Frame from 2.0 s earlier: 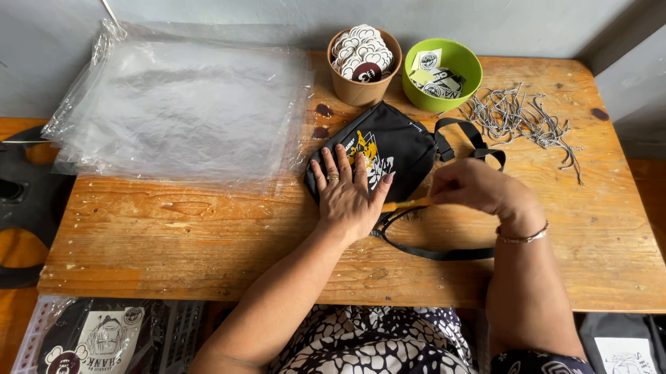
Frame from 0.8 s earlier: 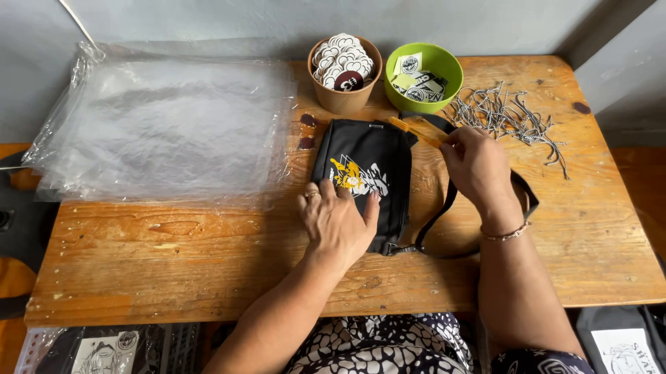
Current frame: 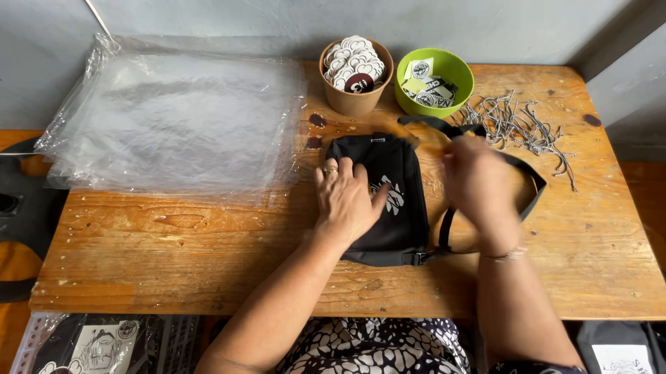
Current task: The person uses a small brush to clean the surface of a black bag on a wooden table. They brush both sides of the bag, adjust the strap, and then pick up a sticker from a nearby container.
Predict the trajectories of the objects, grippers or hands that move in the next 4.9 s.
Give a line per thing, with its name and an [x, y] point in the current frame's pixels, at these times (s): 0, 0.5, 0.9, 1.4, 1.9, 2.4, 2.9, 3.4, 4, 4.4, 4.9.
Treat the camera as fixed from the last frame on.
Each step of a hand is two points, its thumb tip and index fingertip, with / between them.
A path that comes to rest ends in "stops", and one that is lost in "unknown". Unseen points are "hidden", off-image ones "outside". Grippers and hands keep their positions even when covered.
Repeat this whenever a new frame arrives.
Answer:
orange toothbrush: [425, 145] [450, 137] [458, 163] [436, 162] [444, 158] [439, 149] [431, 162] [431, 162] [445, 162] [419, 162] [446, 145]
left hand: [390, 191]/[359, 180] [389, 193]/[365, 157] [387, 197]/[362, 158] [382, 193]/[359, 152] [383, 194]/[356, 156] [382, 193]/[355, 156] [382, 194]/[355, 156] [381, 195]/[355, 156] [383, 196]/[356, 157] [383, 195]/[355, 158] [366, 168]/[358, 144]
right hand: [447, 159]/[448, 153] [470, 155]/[474, 147] [480, 176]/[484, 171] [463, 175]/[464, 174] [467, 170]/[467, 162] [452, 157]/[453, 151] [449, 169]/[452, 163] [453, 167]/[453, 161] [464, 169]/[467, 160] [439, 167]/[441, 160] [473, 156]/[474, 154]

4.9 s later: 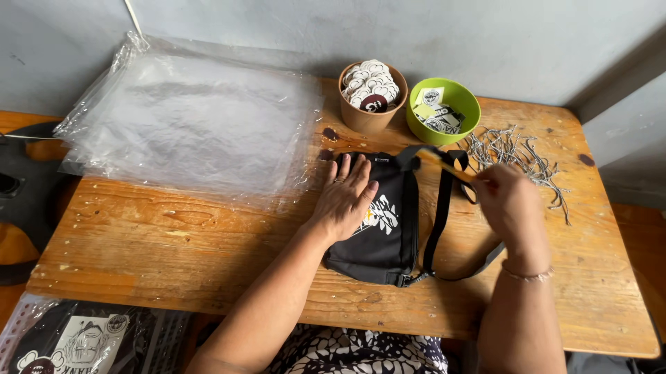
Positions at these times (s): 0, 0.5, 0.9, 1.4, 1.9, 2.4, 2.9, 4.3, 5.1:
orange toothbrush: [452, 170] [416, 191] [387, 234] [394, 204] [441, 209] [436, 179] [414, 255] [476, 175] [420, 183]
left hand: [376, 184]/[368, 160] [367, 179]/[370, 163] [372, 181]/[371, 162] [368, 177]/[368, 160] [394, 212]/[373, 166] [397, 250]/[370, 173] [392, 205]/[369, 174] [386, 215]/[370, 173] [386, 223]/[365, 181]
right hand: [477, 183]/[478, 181] [436, 198]/[437, 191] [408, 228]/[403, 230] [404, 208]/[403, 205] [470, 214]/[467, 214] [457, 191]/[459, 183] [436, 247]/[436, 247] [497, 190]/[500, 190] [439, 193]/[445, 192]

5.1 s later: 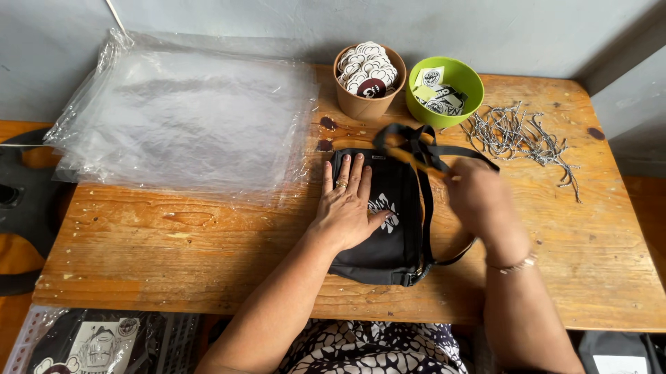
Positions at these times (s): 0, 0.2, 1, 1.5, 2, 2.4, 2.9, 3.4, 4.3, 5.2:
black sling bag with strap: [377, 216] [371, 217] [367, 211] [364, 211] stops
orange toothbrush: [425, 168] [485, 194] [483, 196] [471, 153] [461, 162] [449, 173] [444, 246] [431, 256] [482, 153] [468, 167]
left hand: [392, 213]/[368, 170] [388, 215]/[365, 169] [382, 208]/[360, 162] [377, 214]/[358, 167] [406, 187]/[386, 180] [395, 164]/[385, 153] [391, 162]/[386, 149] [388, 161]/[387, 150] [414, 196]/[393, 191] [389, 179]/[383, 190]
right hand: [444, 178]/[451, 177] [511, 207]/[521, 207] [477, 206]/[489, 220] [481, 165]/[481, 154] [466, 177]/[460, 169] [448, 179]/[445, 167] [452, 230]/[452, 230] [447, 244]/[441, 243] [486, 163]/[488, 151] [441, 202]/[449, 192]

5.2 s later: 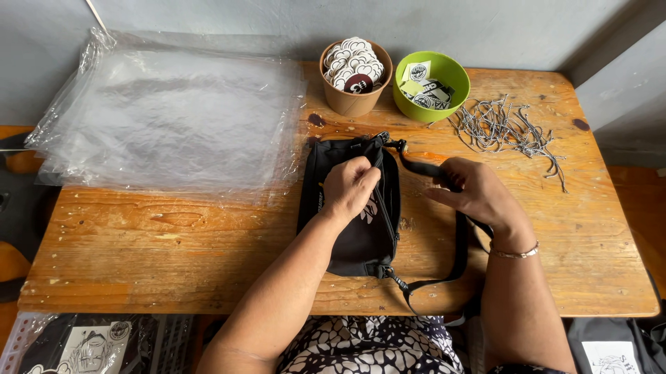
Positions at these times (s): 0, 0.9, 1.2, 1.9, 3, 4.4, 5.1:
left hand: [376, 174]/[371, 185] [381, 177]/[370, 187] [384, 182]/[373, 190] [381, 180]/[376, 185] [382, 179]/[379, 182] [391, 206]/[388, 193] [398, 194]/[391, 196]
right hand: [429, 195]/[436, 185] [402, 170]/[414, 140] [409, 176]/[408, 154] [393, 182]/[406, 170] [397, 197]/[389, 202] [423, 233]/[423, 200] [446, 186]/[450, 160]

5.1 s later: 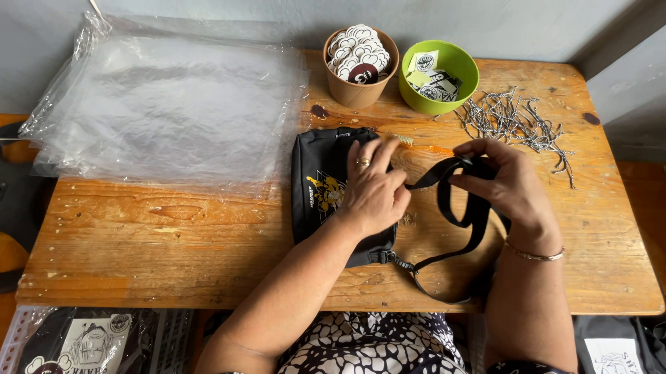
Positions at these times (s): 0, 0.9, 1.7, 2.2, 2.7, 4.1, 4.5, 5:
left hand: [403, 188]/[396, 191] [399, 163]/[400, 160] [415, 171]/[418, 163] [402, 174]/[396, 159] [393, 168]/[392, 158] [416, 171]/[424, 167] [407, 173]/[421, 163] [414, 184]/[423, 148]
right hand: [453, 181]/[457, 154] [444, 169]/[448, 146] [432, 165]/[436, 141] [447, 173]/[429, 171] [429, 209]/[430, 199] [415, 236]/[421, 186] [412, 206]/[414, 190] [411, 200]/[420, 198]

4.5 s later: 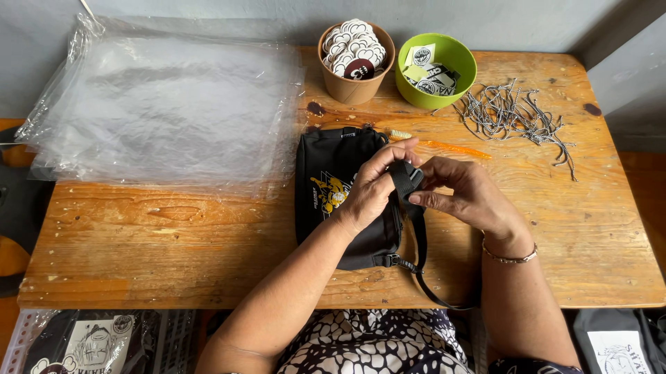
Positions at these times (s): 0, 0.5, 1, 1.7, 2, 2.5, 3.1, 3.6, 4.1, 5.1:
left hand: [405, 169]/[419, 159] [412, 180]/[421, 144] [388, 150]/[387, 140] [387, 152]/[385, 143] [414, 172]/[417, 160] [401, 166]/[408, 148] [419, 175]/[428, 157] [414, 170]/[421, 155] [409, 175]/[419, 159] [395, 162]/[398, 147]
right hand: [411, 202]/[413, 186] [409, 196]/[418, 194] [458, 208]/[455, 194] [515, 193]/[501, 177] [442, 186]/[426, 185] [467, 180]/[465, 182] [403, 163]/[405, 160] [444, 156]/[450, 150] [433, 147]/[421, 152] [440, 205]/[448, 200]

